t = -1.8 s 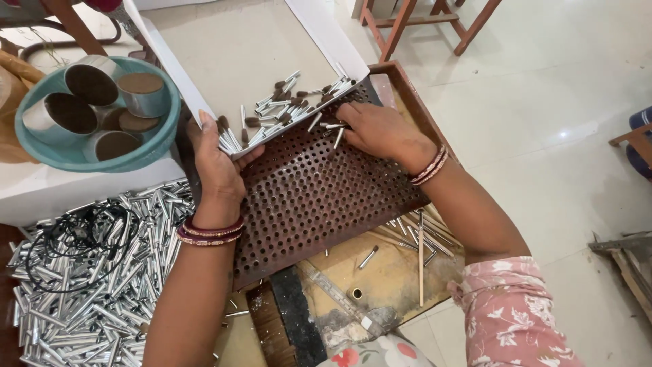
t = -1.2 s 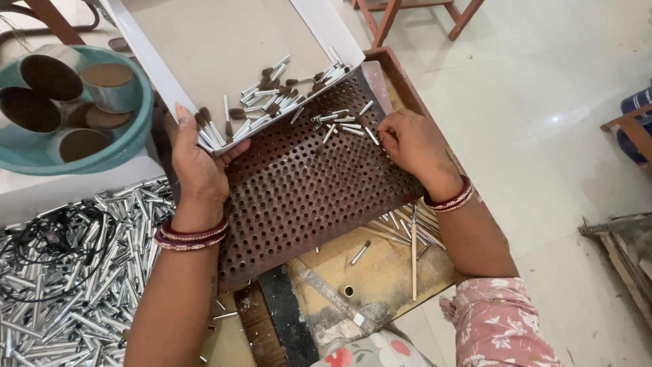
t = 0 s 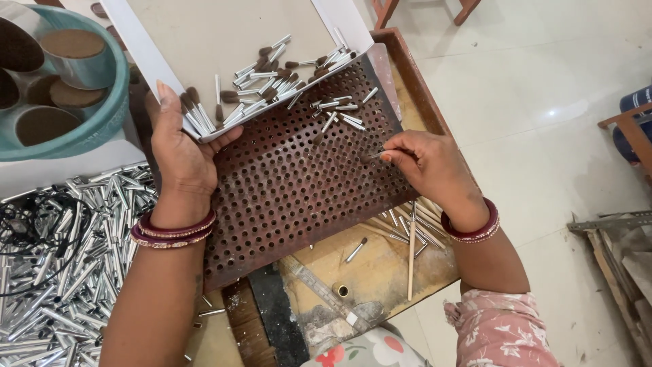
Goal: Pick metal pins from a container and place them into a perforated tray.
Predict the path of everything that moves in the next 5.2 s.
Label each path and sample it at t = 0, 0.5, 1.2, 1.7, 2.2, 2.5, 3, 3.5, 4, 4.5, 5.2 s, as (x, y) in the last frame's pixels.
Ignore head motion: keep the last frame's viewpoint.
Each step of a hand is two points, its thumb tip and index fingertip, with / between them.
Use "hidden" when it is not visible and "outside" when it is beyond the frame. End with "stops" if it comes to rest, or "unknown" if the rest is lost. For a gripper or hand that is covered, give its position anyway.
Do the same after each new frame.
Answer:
metal pin with brown bristles: (352, 124) (350, 123) (393, 138) (374, 155) hidden hidden hidden hidden hidden hidden hidden
metal pin with brown bristles: (350, 118) (350, 118) (350, 118) (350, 118) (367, 123) (401, 146) (392, 163) hidden hidden hidden hidden
metal pin with brown bristles: (369, 97) (369, 97) (369, 97) (369, 97) (369, 97) (369, 97) (369, 97) (374, 95) (390, 155) (370, 169) hidden
left hand: (160, 88)/(197, 80) (162, 89)/(196, 81) (162, 86)/(188, 77) (160, 87)/(198, 79) (164, 87)/(200, 80) (157, 87)/(195, 77) (160, 87)/(194, 81) (163, 87)/(198, 80) (161, 86)/(193, 78) (161, 88)/(200, 80) (162, 87)/(179, 74)
right hand: (383, 154)/(388, 148) (350, 139)/(371, 133) (402, 137)/(404, 132) (384, 150)/(396, 146) (380, 129)/(385, 122) (410, 143)/(414, 138) (395, 154)/(405, 152) (382, 97)/(378, 85) (400, 153)/(400, 147) (375, 165)/(392, 160) (334, 124)/(325, 121)

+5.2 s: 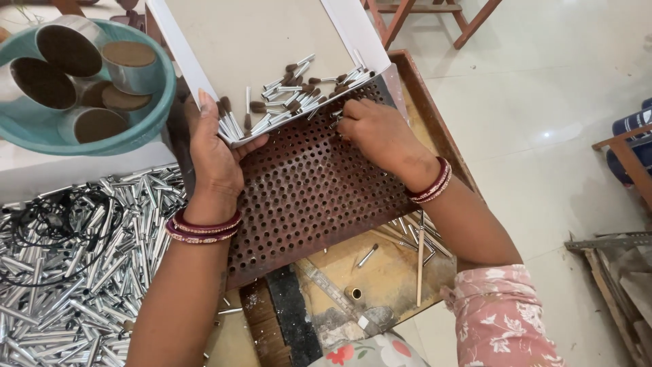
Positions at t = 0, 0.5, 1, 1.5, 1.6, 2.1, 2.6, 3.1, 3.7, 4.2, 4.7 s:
metal pin with brown bristles: (337, 118) (408, 161) (398, 173) hidden hidden hidden hidden hidden hidden hidden hidden
metal pin with brown bristles: hidden (374, 120) (374, 120) (374, 120) (376, 122) (426, 158) (413, 170) (415, 160) (420, 167) hidden hidden
left hand: (201, 97)/(213, 86) (199, 97)/(232, 93) (197, 96)/(227, 93) (200, 97)/(229, 93) (199, 98)/(228, 95) (199, 97)/(230, 91) stops
right hand: (352, 136)/(344, 133) (421, 162)/(416, 155) (406, 171)/(413, 167) (383, 138)/(393, 133) (384, 123)/(385, 118) (435, 157)/(438, 152) (419, 165)/(429, 164) (425, 155)/(436, 158) (431, 164)/(436, 162) (405, 157)/(424, 155) (361, 138)/(346, 126)

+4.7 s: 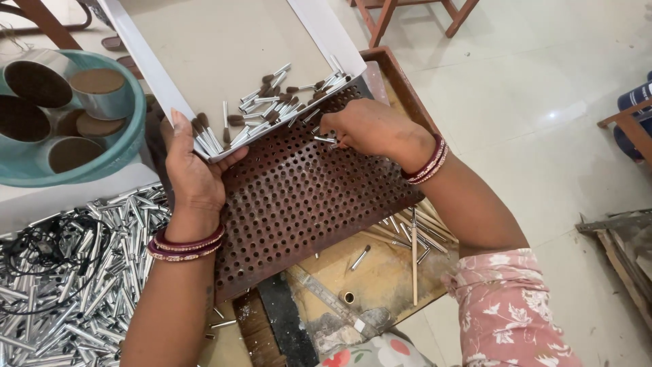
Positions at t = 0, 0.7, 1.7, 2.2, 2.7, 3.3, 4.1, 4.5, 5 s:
metal pin with brown bristles: (335, 144) (400, 161) hidden hidden hidden hidden hidden hidden hidden
metal pin with brown bristles: (339, 113) (339, 113) (339, 113) (416, 148) (402, 162) hidden hidden hidden hidden
metal pin with brown bristles: (339, 119) (339, 119) (339, 119) (339, 119) (339, 119) (338, 120) (388, 158) hidden hidden
metal pin with brown bristles: hidden (321, 131) (321, 131) (321, 131) (321, 131) (321, 131) (321, 131) (321, 131) (368, 127)
right hand: (341, 140)/(325, 129) (413, 161)/(411, 154) (343, 121)/(346, 109) (430, 150)/(428, 141) (411, 158)/(423, 157) (350, 123)/(355, 118) (395, 156)/(407, 152) (349, 130)/(347, 127) (373, 135)/(378, 131)

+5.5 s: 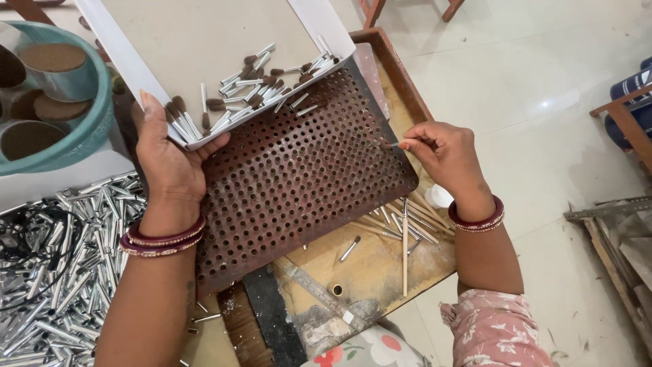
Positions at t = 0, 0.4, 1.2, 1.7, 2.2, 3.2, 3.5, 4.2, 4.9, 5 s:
white cardboard box of brush tips: (211, 46) (212, 44) (209, 41) (212, 39) (211, 38) (207, 29) stops
metal pin with brown bristles: (308, 110) (308, 110) (366, 129) (401, 141) hidden hidden hidden hidden hidden hidden
metal pin with brown bristles: hidden hidden (300, 99) (300, 99) (300, 99) (348, 96) (363, 95) (378, 129) hidden hidden
metal pin with brown bristles: hidden hidden hidden hidden hidden (317, 105) (317, 105) (317, 105) (319, 101) (350, 87)
right hand: (402, 140)/(409, 134) (380, 136)/(400, 129) (351, 115)/(331, 100) (418, 138)/(417, 132) (378, 134)/(400, 135) (338, 112)/(337, 106) (375, 105)/(362, 86) (389, 122)/(393, 118) (332, 99)/(334, 95) (356, 92)/(364, 88)

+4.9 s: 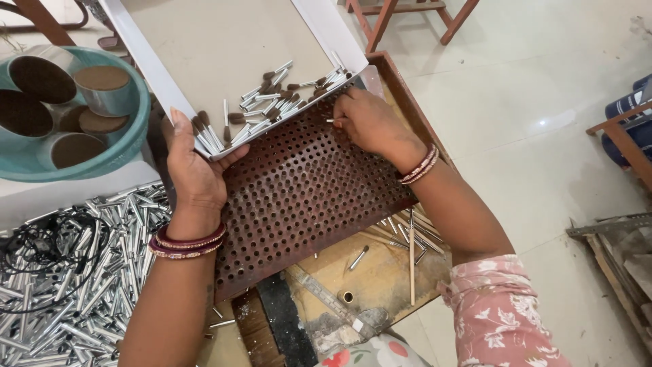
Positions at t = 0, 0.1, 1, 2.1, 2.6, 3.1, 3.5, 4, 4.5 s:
white cardboard box of brush tips: (232, 57) (234, 60) (239, 57) (278, 54) (230, 51) (232, 54) (239, 49) (223, 45) (232, 57)
metal pin with brown bristles: (330, 120) (359, 108) hidden hidden hidden hidden hidden hidden hidden
bunch of bristled metal pins: hidden hidden hidden (303, 79) (338, 119) (343, 123) (343, 123) hidden hidden
left hand: (173, 114)/(206, 104) (173, 114)/(204, 105) (178, 115)/(201, 102) (212, 116)/(216, 99) (176, 113)/(202, 104) (179, 113)/(198, 102) (181, 114)/(203, 106) (172, 114)/(203, 103) (175, 116)/(203, 104)
right hand: (342, 119)/(344, 115) (365, 112)/(372, 109) (361, 135)/(386, 137) (318, 88)/(324, 87) (358, 121)/(360, 113) (365, 105)/(361, 97) (322, 72)/(307, 34) (339, 111)/(332, 109) (411, 126)/(408, 120)

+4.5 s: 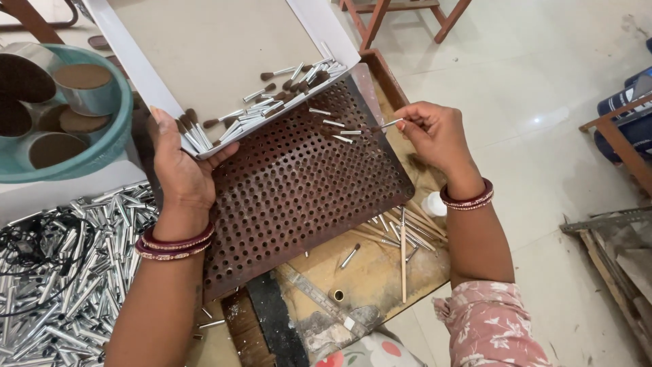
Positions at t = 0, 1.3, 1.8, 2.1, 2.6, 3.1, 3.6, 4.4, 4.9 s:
metal pin with brown bristles: (348, 133) (339, 128) (350, 119) (384, 130) hidden hidden hidden hidden hidden
metal pin with brown bristles: (340, 138) (340, 138) (340, 138) (340, 138) (340, 138) (333, 134) (378, 136) hidden hidden
right hand: (399, 123)/(396, 117) (347, 131)/(347, 128) (358, 125)/(364, 113) (395, 125)/(398, 120) (380, 126)/(397, 125) (340, 133)/(344, 135) (389, 133)/(392, 129) (368, 133)/(390, 132) (327, 114)/(314, 110)

